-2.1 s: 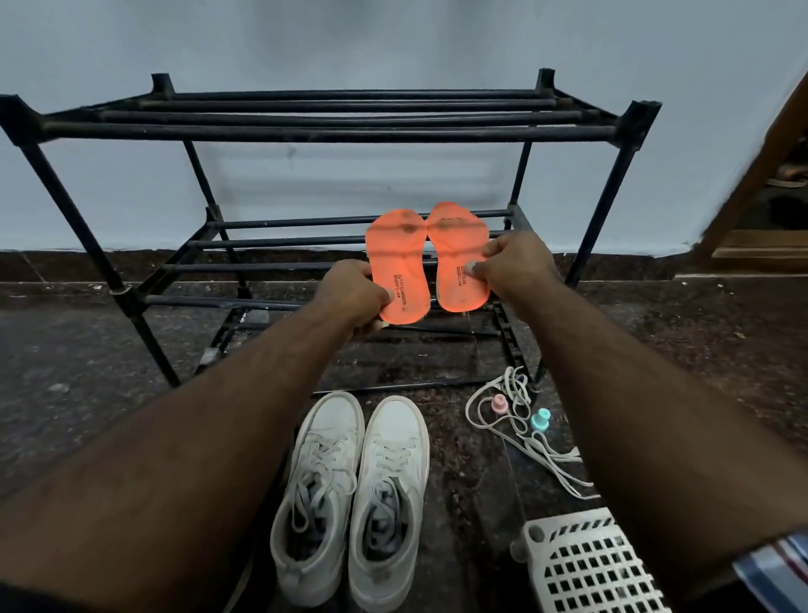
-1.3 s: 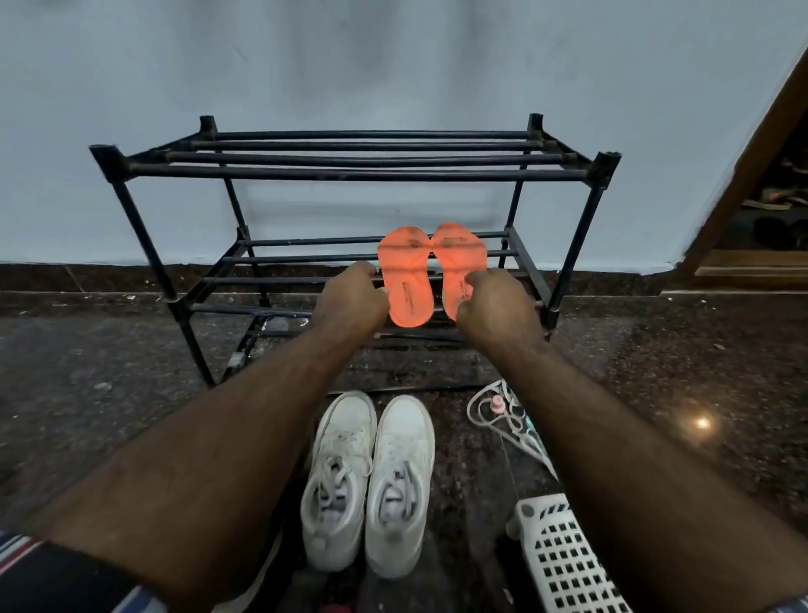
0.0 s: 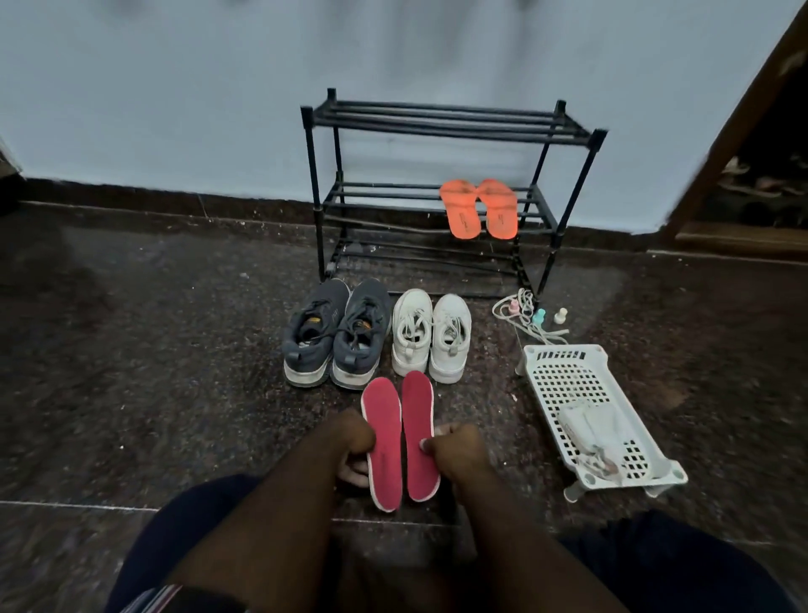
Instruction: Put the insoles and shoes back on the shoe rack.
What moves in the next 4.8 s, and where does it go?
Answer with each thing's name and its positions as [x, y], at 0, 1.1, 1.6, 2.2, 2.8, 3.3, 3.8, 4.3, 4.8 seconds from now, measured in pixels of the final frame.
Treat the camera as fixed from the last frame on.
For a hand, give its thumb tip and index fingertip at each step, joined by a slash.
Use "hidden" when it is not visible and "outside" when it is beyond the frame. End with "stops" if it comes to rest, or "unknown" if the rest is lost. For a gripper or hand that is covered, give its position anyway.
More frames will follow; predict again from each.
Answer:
pink insole: [383, 442] [394, 192] [385, 205] stops
pink insole: [419, 435] [437, 195] [420, 208] stops
left hand: [362, 448]/[385, 451] [388, 202]/[387, 187] [385, 212]/[378, 208] [377, 211]/[369, 210] [348, 300]/[345, 298] [354, 326]/[350, 320] [354, 305]/[349, 311] [354, 328]/[359, 328] [347, 339]/[347, 331]
right hand: [418, 450]/[427, 446] [439, 204]/[445, 197] [424, 219]/[427, 216] [424, 216]/[427, 219] [399, 312]/[394, 307] [379, 324]/[378, 321] [382, 317]/[376, 314] [374, 322]/[363, 322] [365, 337]/[375, 319]

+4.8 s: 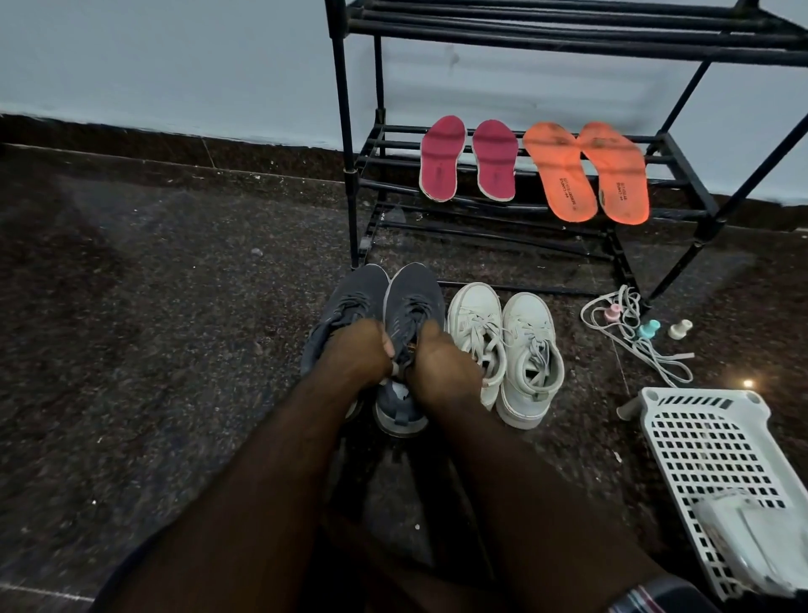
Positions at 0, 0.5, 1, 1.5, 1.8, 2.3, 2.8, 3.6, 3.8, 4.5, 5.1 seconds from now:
dark grey sneaker: [343, 319] [343, 319] [336, 344] [335, 344] [337, 347] [341, 341] [348, 341] [354, 311] [363, 215] outside outside
dark grey sneaker: [408, 344] [410, 332] [406, 342] [406, 342] [406, 342] [406, 342] [411, 337] [470, 301] [529, 205] outside outside
left hand: [389, 368]/[389, 360] [395, 344]/[386, 341] [323, 333]/[310, 341] [324, 339]/[314, 341] [333, 324]/[324, 336] [346, 349]/[304, 331] [349, 387]/[345, 396] [333, 360]/[348, 355] [343, 289]/[355, 289] outside outside
right hand: [413, 364]/[428, 338] [405, 367]/[407, 368] [362, 331]/[377, 335] [355, 333]/[348, 324] [344, 344]/[347, 343] [345, 351]/[347, 333] [382, 431]/[401, 389] [435, 411]/[437, 394] [477, 381]/[476, 353] outside outside

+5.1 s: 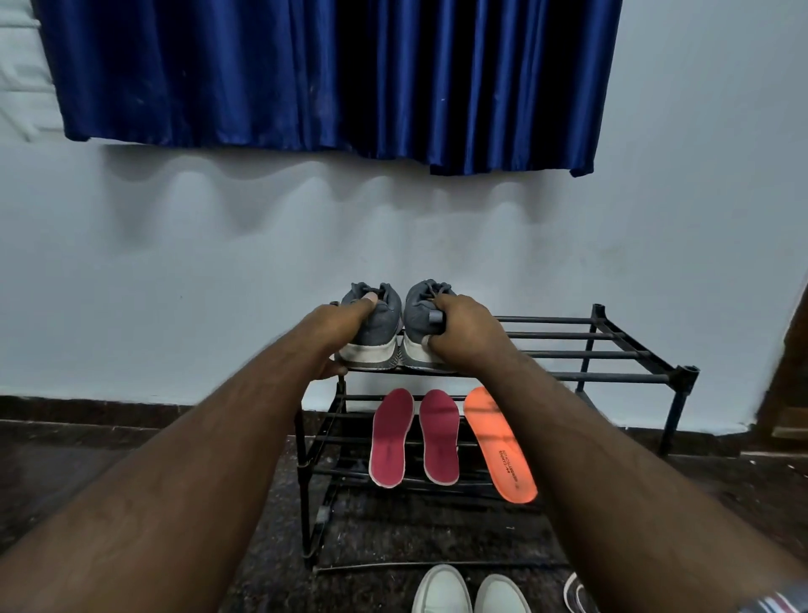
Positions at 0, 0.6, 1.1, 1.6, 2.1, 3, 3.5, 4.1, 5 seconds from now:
white sneaker: [442, 593] [442, 593] [442, 593] [442, 593] outside outside outside outside [510, 310]
white sneaker: [502, 598] [502, 598] [502, 598] [502, 598] outside outside outside outside [593, 313]
left hand: [375, 294]/[360, 324] [373, 358]/[351, 331] [389, 432]/[358, 399] outside outside outside outside outside [548, 310]/[547, 336]
right hand: [427, 340]/[431, 319] [433, 344]/[427, 299] [474, 393]/[478, 334] outside outside outside outside outside [601, 300]/[619, 289]

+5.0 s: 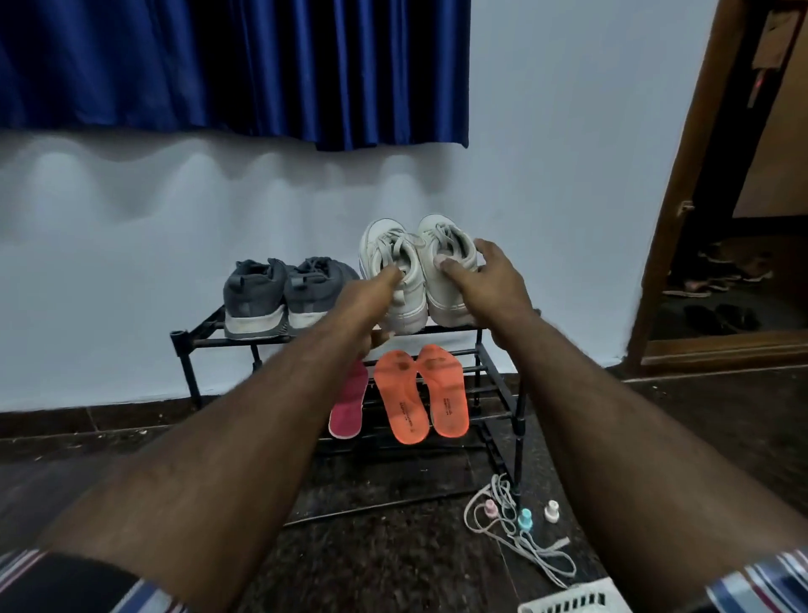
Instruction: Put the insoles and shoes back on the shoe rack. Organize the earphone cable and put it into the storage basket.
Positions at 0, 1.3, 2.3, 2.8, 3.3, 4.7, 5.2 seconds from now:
white sneaker: [393, 274] [393, 292] [393, 300] [393, 300] hidden hidden hidden
white sneaker: [448, 269] [438, 287] [440, 298] [440, 298] hidden hidden hidden
white plastic basket: [577, 602] [577, 602] [577, 602] [577, 602] [577, 602] [577, 602] outside
white cord: [514, 531] [514, 531] [514, 531] [514, 531] [485, 510] [479, 523] [475, 536]
left hand: [401, 269]/[404, 293] [396, 326]/[383, 317] outside/[457, 612] [473, 599]/[463, 570] [465, 552]/[459, 548] [472, 586]/[473, 560] [428, 577]/[437, 569]
right hand: [439, 256]/[462, 246] [443, 299]/[457, 289] outside [540, 553]/[536, 548] [487, 547]/[492, 546] [582, 527]/[588, 533] [563, 578]/[574, 585]

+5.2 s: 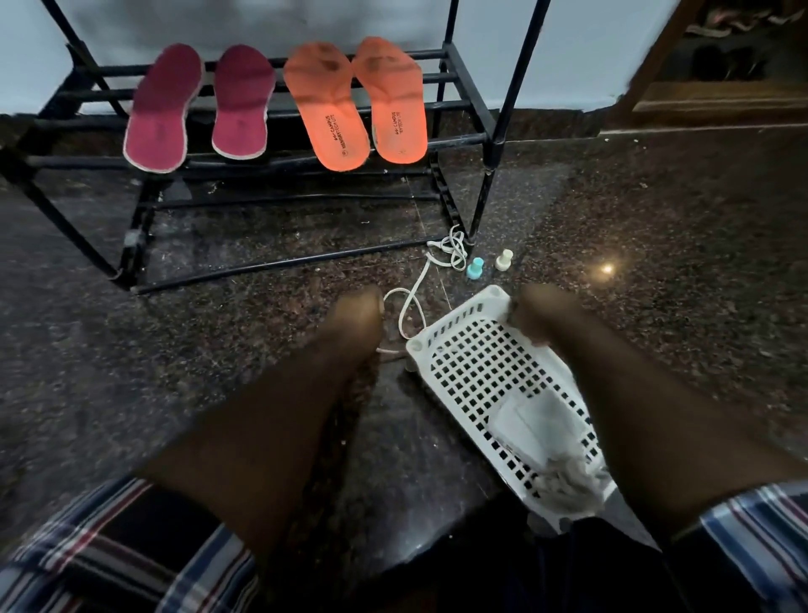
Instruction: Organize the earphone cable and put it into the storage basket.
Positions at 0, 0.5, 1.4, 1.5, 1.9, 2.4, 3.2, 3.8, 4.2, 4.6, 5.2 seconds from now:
white plastic basket: [511, 404] [358, 393] [353, 409] stops
white cord: [423, 281] [398, 275] [381, 291] [380, 292] [349, 297] [334, 285] [345, 282] [324, 287] [187, 262] [134, 287] [32, 248]
small pink bottle: hidden hidden hidden hidden hidden [391, 259] [397, 298] stops
small white bottle: [504, 260] [504, 260] [504, 260] [504, 260] [504, 260] [504, 260] [497, 261] [427, 287] stops
left hand: [369, 319]/[379, 313] [280, 280]/[292, 282] [340, 319]/[339, 299] [336, 317]/[335, 303] [298, 292]/[296, 289] [289, 277]/[295, 275] [326, 269]/[336, 263] [293, 254]/[305, 258] [146, 244]/[173, 235] outside/[11, 311] [117, 291]/[153, 308]
right hand: [511, 315]/[519, 321] [311, 322]/[323, 305] [416, 270]/[422, 270] [409, 270]/[415, 273] [403, 272]/[411, 266] [383, 269]/[389, 269] [472, 283]/[487, 259] [422, 282]/[419, 245] [206, 334]/[191, 281] [270, 218]/[264, 220] outside/[2, 207]

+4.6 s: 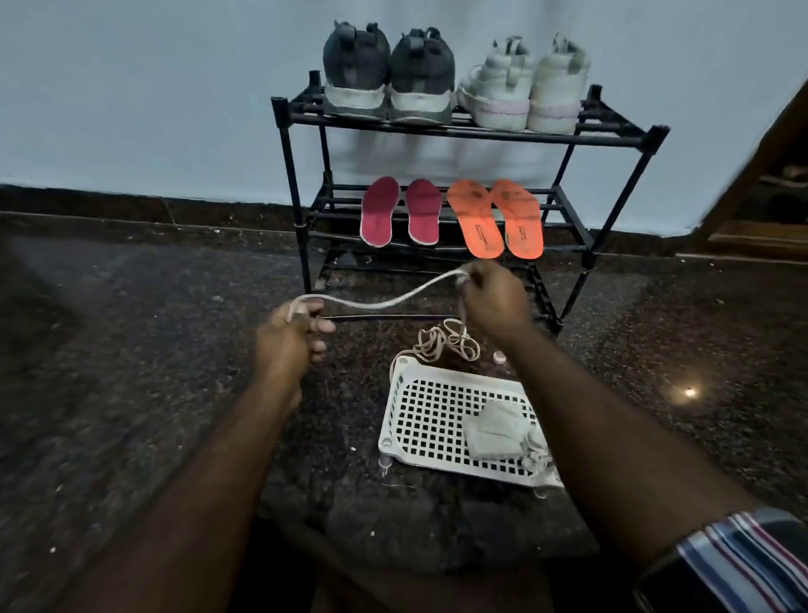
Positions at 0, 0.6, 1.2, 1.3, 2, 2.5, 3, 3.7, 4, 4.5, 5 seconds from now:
white cord: [385, 303] [378, 274] [375, 284] [348, 300] [375, 331] [392, 326] [366, 329] [393, 349] [401, 327] [430, 328] [418, 354]
left hand: [303, 308]/[323, 306] [390, 302]/[403, 314] [348, 278]/[354, 294] [315, 264]/[316, 287] [381, 315]/[394, 325] [348, 383]/[355, 333] [349, 333]/[362, 352] [408, 318]/[412, 291] [385, 312]/[399, 324] [400, 335]/[412, 345] [429, 356]/[427, 377]
right hand: [463, 277]/[457, 278] [371, 223]/[381, 255] [381, 307]/[381, 303] [375, 370]/[373, 359] [386, 294]/[386, 294] [409, 281]/[411, 296] [420, 275]/[418, 281] [419, 316]/[425, 332] [432, 336]/[425, 342] [490, 330]/[481, 303] [427, 351]/[419, 356]

